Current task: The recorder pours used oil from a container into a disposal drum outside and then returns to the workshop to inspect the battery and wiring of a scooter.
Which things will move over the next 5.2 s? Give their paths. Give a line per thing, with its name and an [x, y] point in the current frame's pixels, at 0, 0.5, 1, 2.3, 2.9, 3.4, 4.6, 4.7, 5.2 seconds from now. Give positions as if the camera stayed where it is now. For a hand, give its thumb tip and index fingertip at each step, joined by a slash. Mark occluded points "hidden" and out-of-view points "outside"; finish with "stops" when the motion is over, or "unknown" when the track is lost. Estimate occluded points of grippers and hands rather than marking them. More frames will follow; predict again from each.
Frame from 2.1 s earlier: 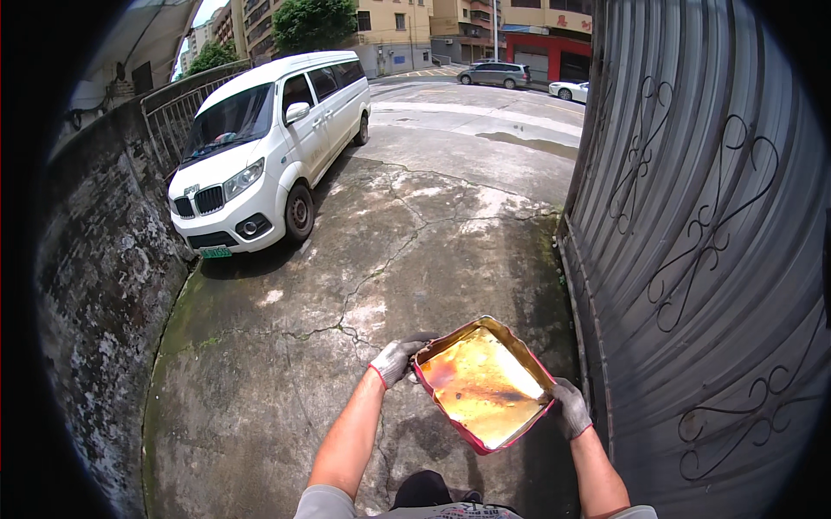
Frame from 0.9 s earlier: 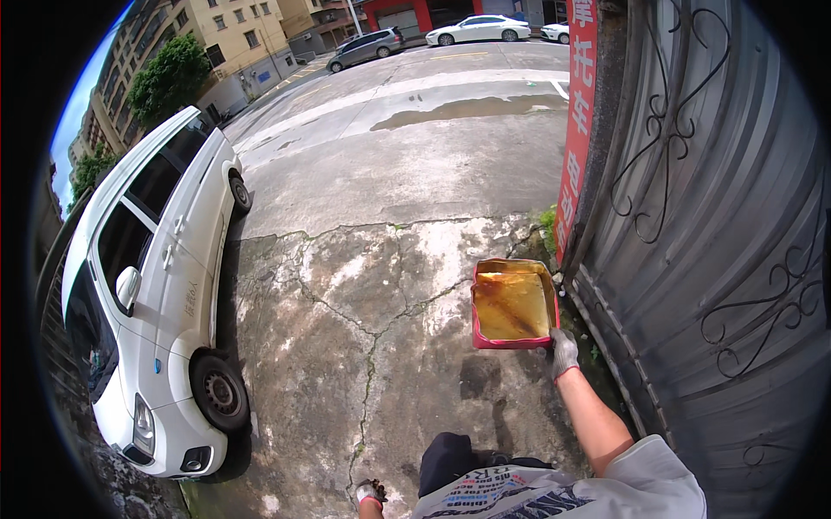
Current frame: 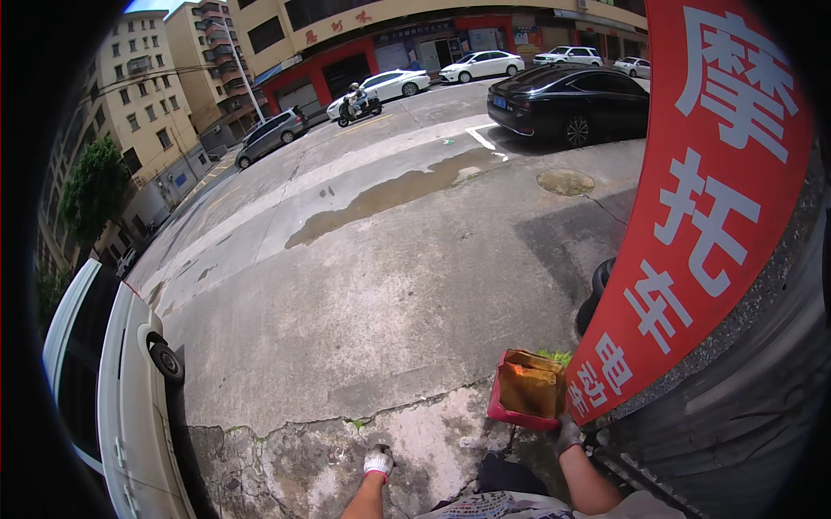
red square metal tin with gold interior: [528, 388] [539, 271] [592, 237] [698, 188] [737, 183] [758, 188] [806, 219] [810, 229] [819, 267]
left hand: [388, 447]/[386, 448] [412, 362]/[406, 364] [494, 208]/[495, 210] [648, 181]/[649, 183] [689, 179]/[688, 180] [750, 178]/[748, 183] [801, 212]/[798, 212] [804, 220]/[802, 220] [818, 247]/[816, 253]
right hand: [563, 415]/[560, 412] [562, 292]/[559, 293] [599, 255]/[599, 256] [699, 196]/[699, 197] [737, 188]/[737, 189] [758, 192]/[759, 197] [801, 215]/[800, 216] [805, 225]/[803, 225] [813, 257]/[811, 257]

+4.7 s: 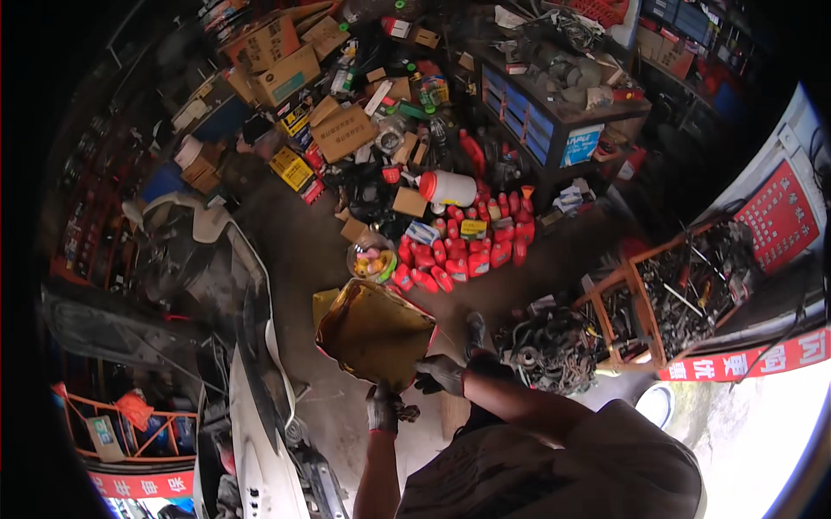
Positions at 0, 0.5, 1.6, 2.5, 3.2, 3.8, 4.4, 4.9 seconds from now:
red square metal tin with gold interior: [375, 333] [438, 223] [592, 227] hidden hidden hidden hidden hidden
left hand: [384, 381]/[393, 392] [399, 259]/[391, 265] [441, 213]/[439, 222] [483, 189]/[486, 194] [392, 246]/[391, 241] [406, 233]/[407, 236] [416, 200]/[429, 212] [345, 262]/[360, 271]
right hand: [415, 363]/[414, 371] [458, 261]/[456, 266] [585, 247]/[584, 249] [524, 203]/[521, 205] [535, 284]/[538, 296] [582, 343]/[586, 362] [430, 209]/[426, 211] [363, 247]/[358, 254]

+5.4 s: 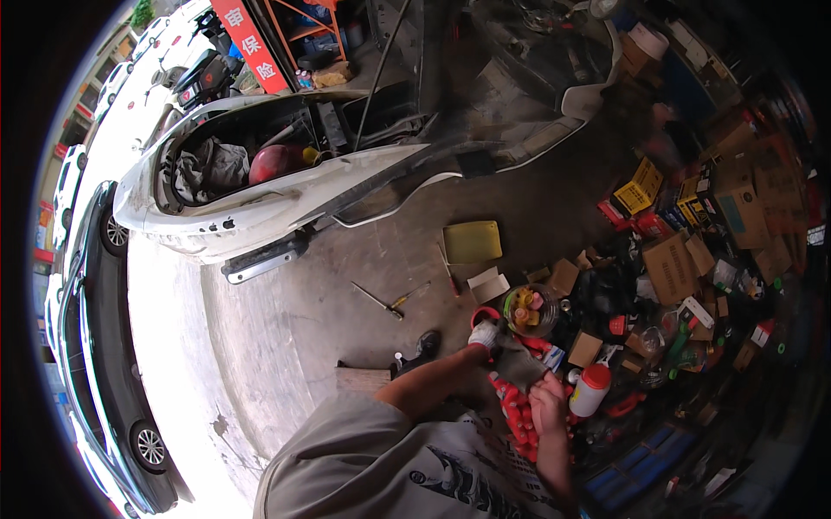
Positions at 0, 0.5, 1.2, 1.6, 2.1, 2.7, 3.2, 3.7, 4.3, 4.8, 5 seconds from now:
left hand: [510, 334]/[499, 327] [459, 310]/[456, 314] [471, 318]/[478, 324] [505, 339]/[513, 334] [531, 373]/[539, 357] [465, 366]/[471, 351] [463, 362]/[469, 344] [396, 335]/[406, 325] [311, 288]/[318, 284] [301, 267]/[307, 262] [310, 249]/[316, 245]
right hand: [533, 385]/[532, 366] [529, 336]/[531, 338] [477, 332]/[478, 326] [506, 323]/[502, 321] [535, 327]/[531, 325] [482, 348]/[475, 342] [478, 343]/[469, 344] [469, 326]/[473, 324] [461, 317]/[472, 309] [450, 320]/[459, 313] [439, 313]/[447, 306]

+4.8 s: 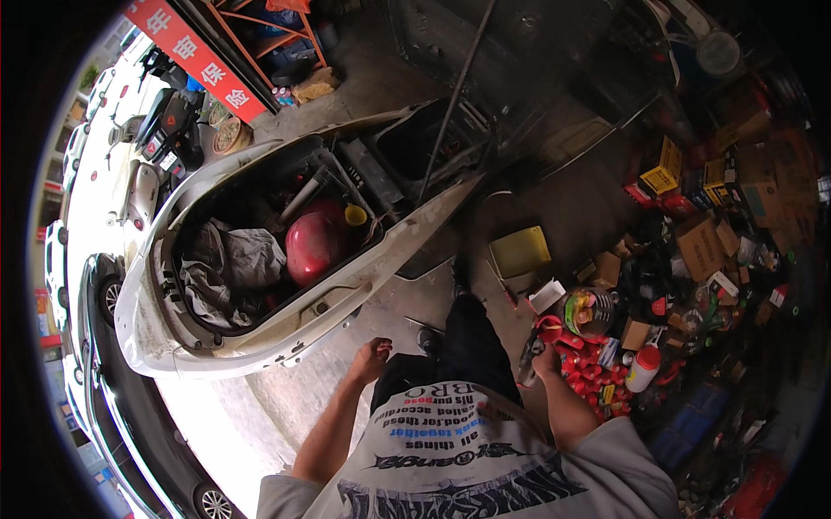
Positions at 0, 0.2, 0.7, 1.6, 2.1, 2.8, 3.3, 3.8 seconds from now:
left hand: [387, 352]/[389, 343] [392, 332]/[394, 323] [421, 276]/[423, 266] [417, 225]/[423, 216] [412, 219]/[419, 211] stops
right hand: [539, 354]/[545, 345] [526, 349]/[530, 339] [524, 258]/[522, 258] [541, 288]/[539, 288] [538, 285]/[537, 285] stops

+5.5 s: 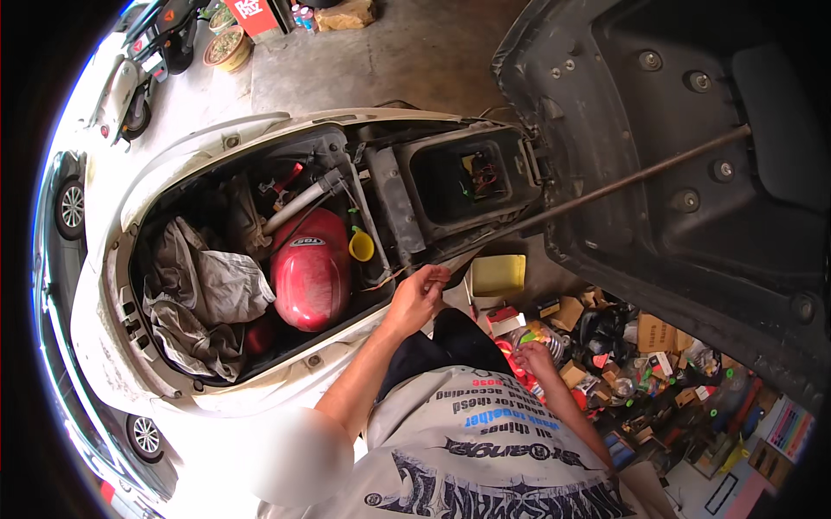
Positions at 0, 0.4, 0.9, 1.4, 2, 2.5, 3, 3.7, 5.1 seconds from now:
left hand: [438, 286]/[447, 275] [439, 284]/[445, 273] [439, 284]/[446, 274] [439, 285]/[446, 274] [439, 285]/[447, 274] [440, 285]/[447, 275] [441, 286]/[448, 275] [439, 287]/[448, 275] [479, 201]/[483, 198]

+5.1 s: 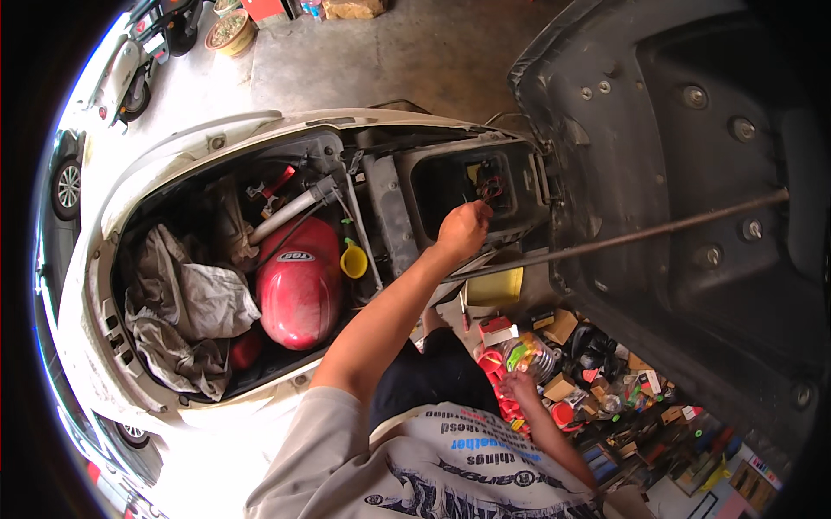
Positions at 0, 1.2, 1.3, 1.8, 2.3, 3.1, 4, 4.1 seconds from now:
left hand: [482, 220]/[486, 216] [490, 214]/[484, 210] [489, 212]/[483, 207] stops
right hand: [508, 380]/[502, 377] [508, 397]/[502, 395] stops

